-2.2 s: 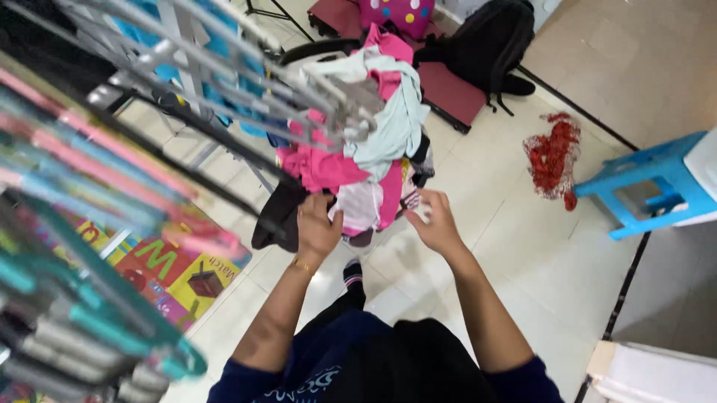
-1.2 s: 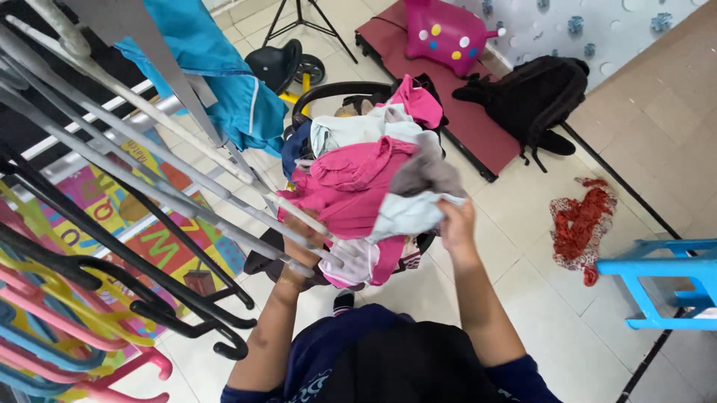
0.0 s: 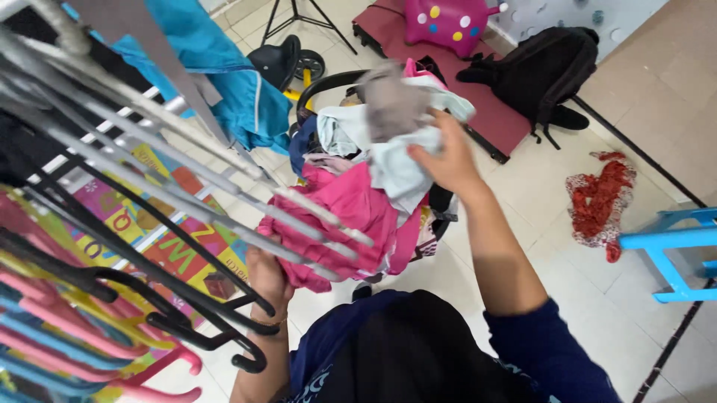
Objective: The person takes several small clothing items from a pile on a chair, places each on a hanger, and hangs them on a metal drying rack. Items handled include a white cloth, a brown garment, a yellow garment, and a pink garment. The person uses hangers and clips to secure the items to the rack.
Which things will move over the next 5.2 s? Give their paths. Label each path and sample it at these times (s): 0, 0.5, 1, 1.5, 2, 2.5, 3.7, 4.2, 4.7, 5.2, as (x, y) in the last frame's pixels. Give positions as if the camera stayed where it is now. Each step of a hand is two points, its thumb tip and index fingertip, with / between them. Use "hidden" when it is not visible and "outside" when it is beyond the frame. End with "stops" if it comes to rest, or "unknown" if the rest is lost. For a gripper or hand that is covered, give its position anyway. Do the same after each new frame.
pink pants: (334, 224) (323, 255) (324, 291) (350, 351) outside outside outside outside outside outside
pale mint garment: (403, 157) (405, 138) (383, 126) stops
grey-brown garment: (394, 103) (337, 114) stops
black plastic hanger: hidden hidden hidden hidden hidden hidden hidden hidden (223, 144) (276, 228)
left hand: (278, 236)/(275, 234) (283, 258)/(286, 241) (286, 269)/(297, 243) (376, 367)/(391, 334) (337, 391)/(344, 375) outside outside outside outside outside
right hand: (412, 152)/(431, 120) (390, 193)/(399, 158) (364, 302)/(363, 295) (375, 336)/(367, 301) outside/(372, 389) outside (268, 344)/(251, 335) unknown

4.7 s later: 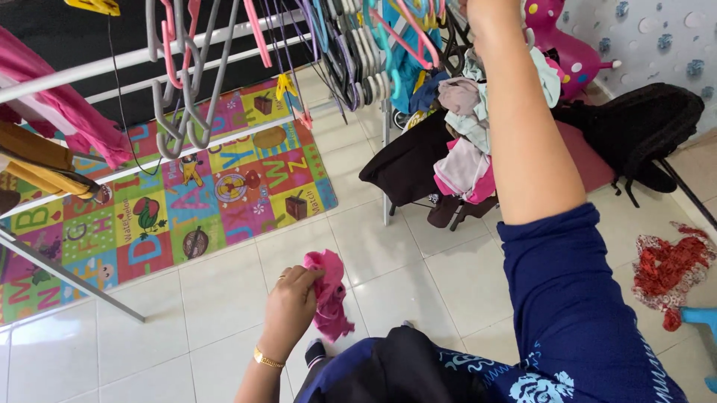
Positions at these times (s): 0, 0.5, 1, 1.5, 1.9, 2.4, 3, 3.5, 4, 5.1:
pink pants: (328, 291) (354, 266) (371, 272) (371, 261) (334, 285) (299, 285) (289, 252) (320, 262) (279, 292) (85, 357)
black plastic hanger: (457, 39) (478, 95) (478, 187) (443, 245) (386, 240) (312, 251) (298, 260) (309, 242) (282, 266) (112, 312)
left hand: (303, 290)/(322, 275) (332, 267)/(348, 264) (363, 258)/(371, 262) (358, 255)/(367, 258) (313, 286)/(322, 287) (238, 301)/(246, 291) (231, 280)/(241, 278) (274, 287)/(263, 270) (244, 307)/(237, 295) (219, 317)/(151, 355)
right hand: (475, 9)/(480, 16) (470, 157)/(464, 162) (447, 266)/(440, 263) (407, 253)/(401, 256) (357, 263)/(353, 270) (360, 241)/(358, 242) (346, 228)/(335, 232) (362, 226)/(351, 222) (313, 275)/(314, 235) (163, 328)/(175, 333)

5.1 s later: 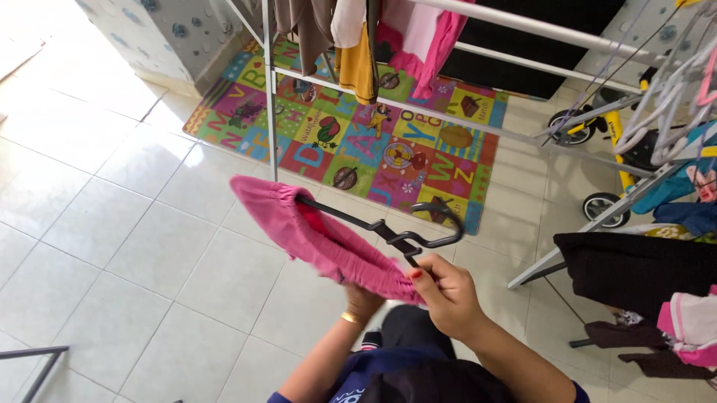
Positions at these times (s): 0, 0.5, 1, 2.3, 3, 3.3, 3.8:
pink pants: (319, 241) (364, 213) (481, 161) (552, 11) outside outside outside
black plastic hanger: (381, 229) (449, 182) (532, 135) outside hidden hidden hidden
left hand: (392, 275)/(347, 271) (314, 243)/(311, 247) (456, 143)/(445, 122) outside (486, 11)/outside (479, 34)/outside (450, 83)/(430, 39)
right hand: (416, 272)/(411, 280) (469, 229)/(455, 231) (497, 205)/(506, 171) outside outside outside (486, 29)/(504, 21)

